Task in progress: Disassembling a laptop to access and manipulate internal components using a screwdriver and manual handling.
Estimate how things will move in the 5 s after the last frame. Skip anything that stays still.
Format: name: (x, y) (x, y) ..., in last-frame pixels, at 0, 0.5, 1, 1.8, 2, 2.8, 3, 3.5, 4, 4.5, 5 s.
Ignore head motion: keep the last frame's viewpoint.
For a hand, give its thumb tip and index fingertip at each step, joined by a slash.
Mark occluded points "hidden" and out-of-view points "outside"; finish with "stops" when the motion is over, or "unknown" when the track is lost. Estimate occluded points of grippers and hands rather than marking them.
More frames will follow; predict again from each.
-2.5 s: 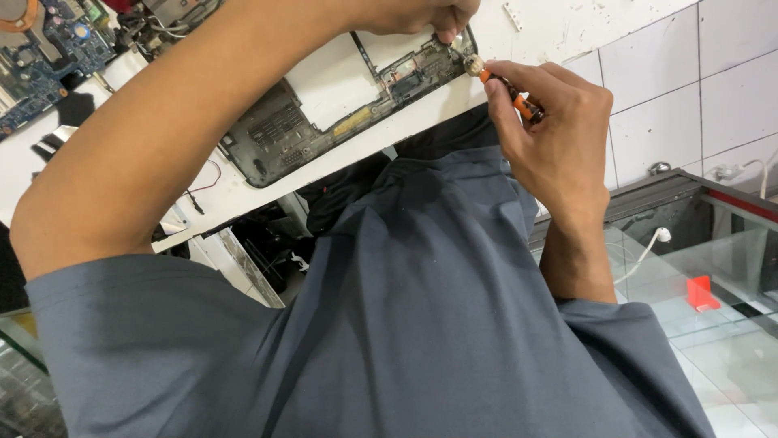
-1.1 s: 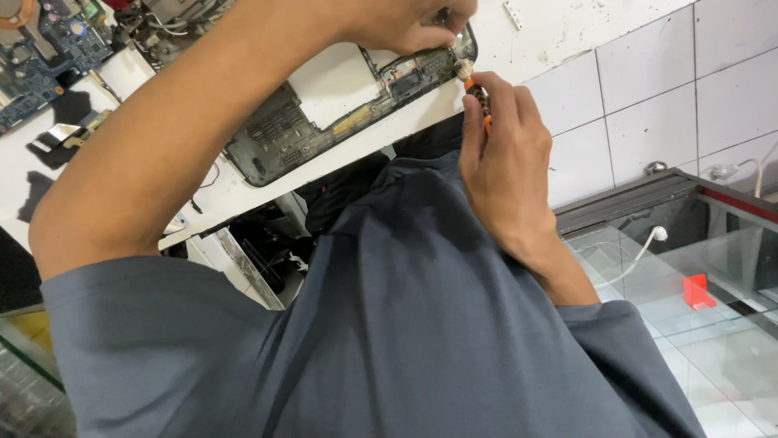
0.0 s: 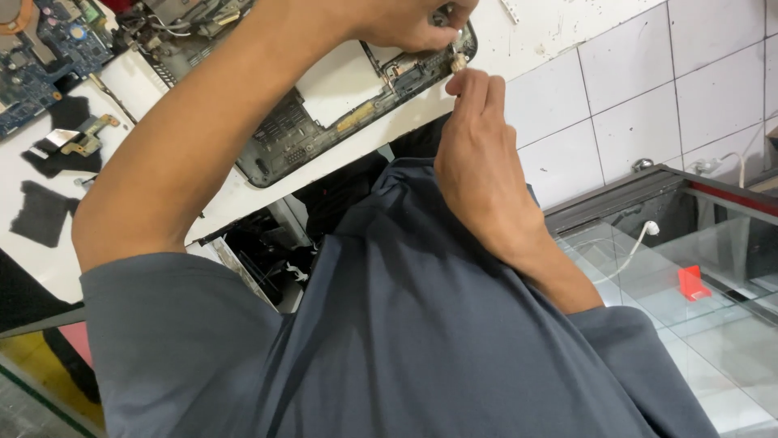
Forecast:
orange and black screwdriver: (462, 73) (465, 75) (472, 88) (419, 81) (421, 70) (416, 83) (418, 82) (421, 83) (406, 88) (397, 84) (406, 79)
right hand: (476, 133)/(449, 99) (465, 113)/(454, 91) (471, 95)/(460, 72) (402, 89)/(407, 96) (402, 78)/(400, 89) (430, 103)/(398, 84) (434, 103)/(400, 82) (437, 107)/(407, 82) (401, 99)/(394, 109) (394, 95)/(386, 104) (395, 101)/(385, 111)

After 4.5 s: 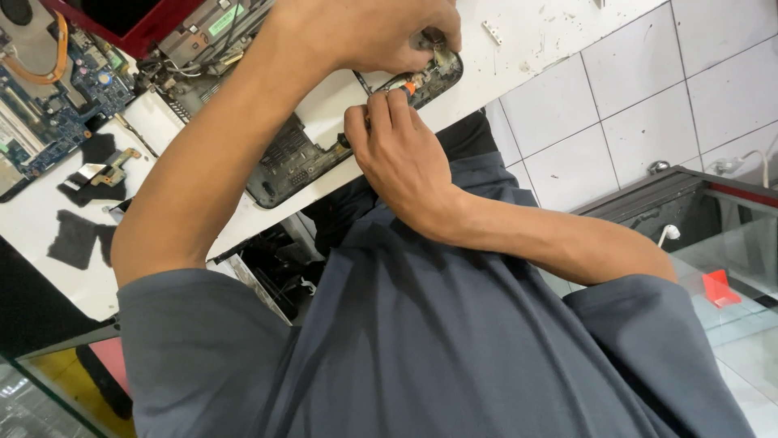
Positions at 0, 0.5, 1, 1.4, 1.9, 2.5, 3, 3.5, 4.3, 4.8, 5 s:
orange and black screwdriver: (383, 109) (392, 104) (464, 87) (616, 17) (553, 32) (521, 9) (498, 15) (498, 9) (483, 22) stops
left hand: (434, 53)/(448, 37) (433, 55)/(447, 41) (424, 49)/(429, 34) (426, 37)/(435, 25) (418, 32)/(427, 31) (424, 53)/(435, 24) (409, 33)/(433, 11) (416, 44)/(419, 28) (418, 29)/(409, 19) (424, 27)/(421, 14) (424, 31)/(419, 19)
right hand: (381, 119)/(373, 128) (383, 124)/(375, 134) (460, 120)/(436, 120) (635, 28)/(611, 14) outside/(565, 20) outside/(519, 2) (434, 19)/(463, 20) (437, 20)/(457, 23) (437, 20)/(431, 20) (445, 21)/(436, 24) (447, 23)/(439, 23)

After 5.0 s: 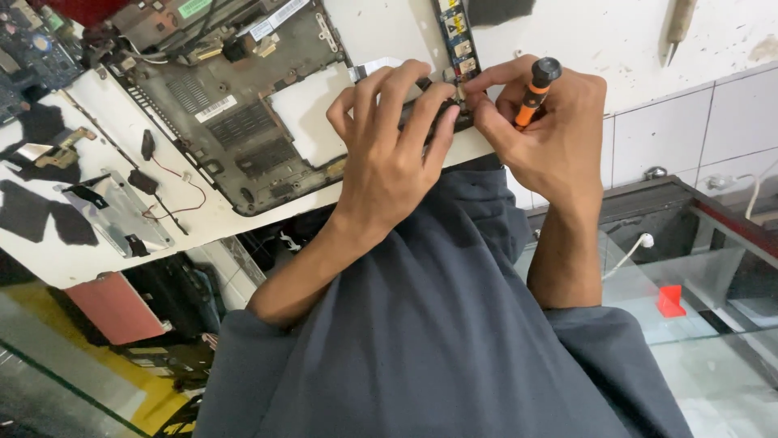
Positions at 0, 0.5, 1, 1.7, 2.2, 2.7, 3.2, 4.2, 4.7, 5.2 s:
black and white ribbon cable: (413, 85) (431, 119) (439, 116) hidden hidden hidden hidden (412, 112) (415, 108) (423, 104)
left hand: (453, 100)/(449, 89) (452, 101)/(455, 98) (457, 102)/(449, 99) (449, 100)/(445, 102) (446, 101)/(445, 104) (446, 107)/(444, 104) (445, 113)/(448, 110) (448, 114)/(447, 105) (445, 111)/(449, 107) (439, 99)/(464, 89)
right hand: (481, 94)/(472, 91) (484, 97)/(474, 98) (491, 94)/(477, 92) (505, 95)/(470, 93) (505, 95)/(471, 95) (505, 97)/(470, 96) (508, 101)/(471, 98) (475, 103)/(470, 108) (478, 104)/(471, 106) (481, 105)/(473, 107)

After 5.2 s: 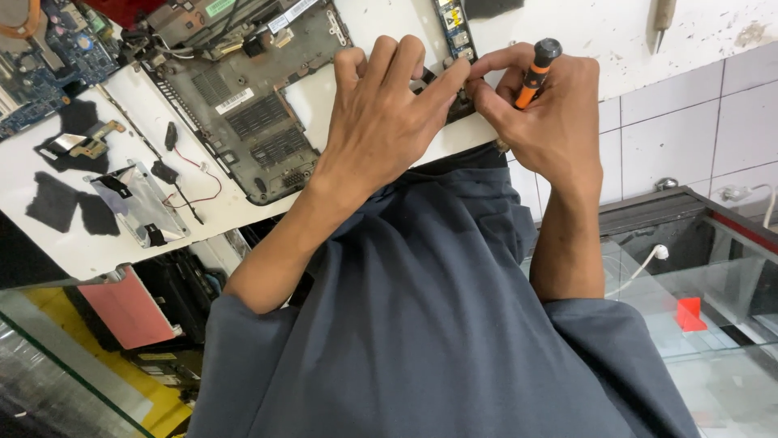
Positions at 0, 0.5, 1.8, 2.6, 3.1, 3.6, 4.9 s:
orange and black screwdriver: (529, 89) (531, 91) (608, 6) outside stops
blue-handled craft knife: (664, 18) (664, 18) hidden outside (631, 66) (548, 132) (535, 130)
black and white ribbon cable: (423, 80) (424, 79) (430, 96) (410, 106) (413, 100) (421, 99) (420, 102)
left hand: (438, 75)/(460, 63) (441, 82)/(462, 64) (452, 95)/(432, 82) (430, 102)/(414, 89) (436, 98)/(417, 88) (439, 95)/(424, 88) (440, 103)/(426, 88)
right hand: (478, 81)/(470, 83) (478, 83)/(472, 86) outside outside (612, 54)/(618, 64) (488, 123)/(507, 113) (479, 116)/(478, 115)

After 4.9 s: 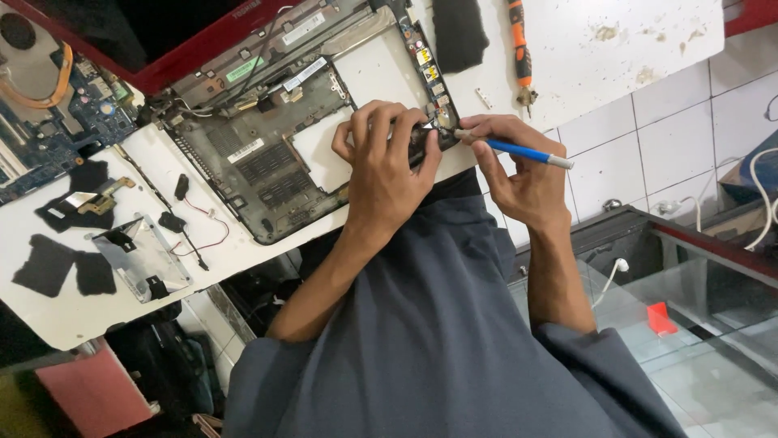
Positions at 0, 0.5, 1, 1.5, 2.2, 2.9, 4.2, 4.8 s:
blue-handled craft knife: (511, 148) (516, 133) (499, 111) (488, 107) (476, 96) (469, 100) (492, 79) (490, 77)
left hand: (436, 131)/(425, 120) (433, 130)/(423, 123) (428, 130)/(417, 122) (427, 132)/(414, 124) (411, 148)/(396, 136) (400, 145)/(386, 141) (401, 139)/(407, 126) (399, 139)/(407, 128)
right hand: (472, 135)/(471, 135) (479, 129)/(476, 125) (458, 116)/(461, 111) (452, 115)/(459, 107) (430, 104)/(441, 114) (423, 111)/(437, 115) (448, 95)/(456, 101) (448, 94)/(454, 98)

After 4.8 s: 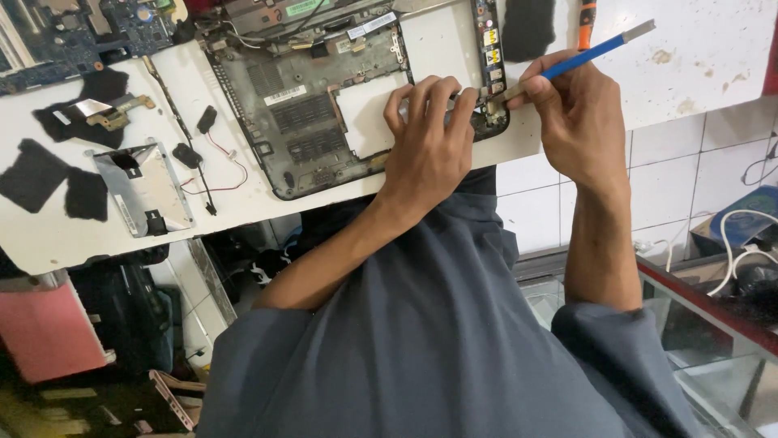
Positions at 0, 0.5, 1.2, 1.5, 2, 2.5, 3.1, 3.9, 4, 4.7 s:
blue-handled craft knife: (574, 62) (569, 72) (572, 76) (569, 78) (564, 88) (571, 77) (566, 75) (561, 135) (560, 139) (565, 150)
left hand: (458, 111)/(471, 100) (457, 112)/(468, 98) (458, 111)/(469, 97) (465, 110)/(467, 100) (473, 113)/(466, 102) (504, 132)/(469, 96) (506, 131)/(468, 93) (486, 111)/(474, 106) (485, 108)/(475, 107) (478, 108)/(481, 97)
right hand: (528, 71)/(526, 79) (521, 77)/(523, 83) (531, 77)/(519, 86) (520, 83)/(518, 89) (517, 88)/(512, 91) (529, 78)/(515, 84) (519, 80)/(516, 84) (535, 118)/(530, 101) (533, 121)/(530, 104) (538, 129)/(536, 113)

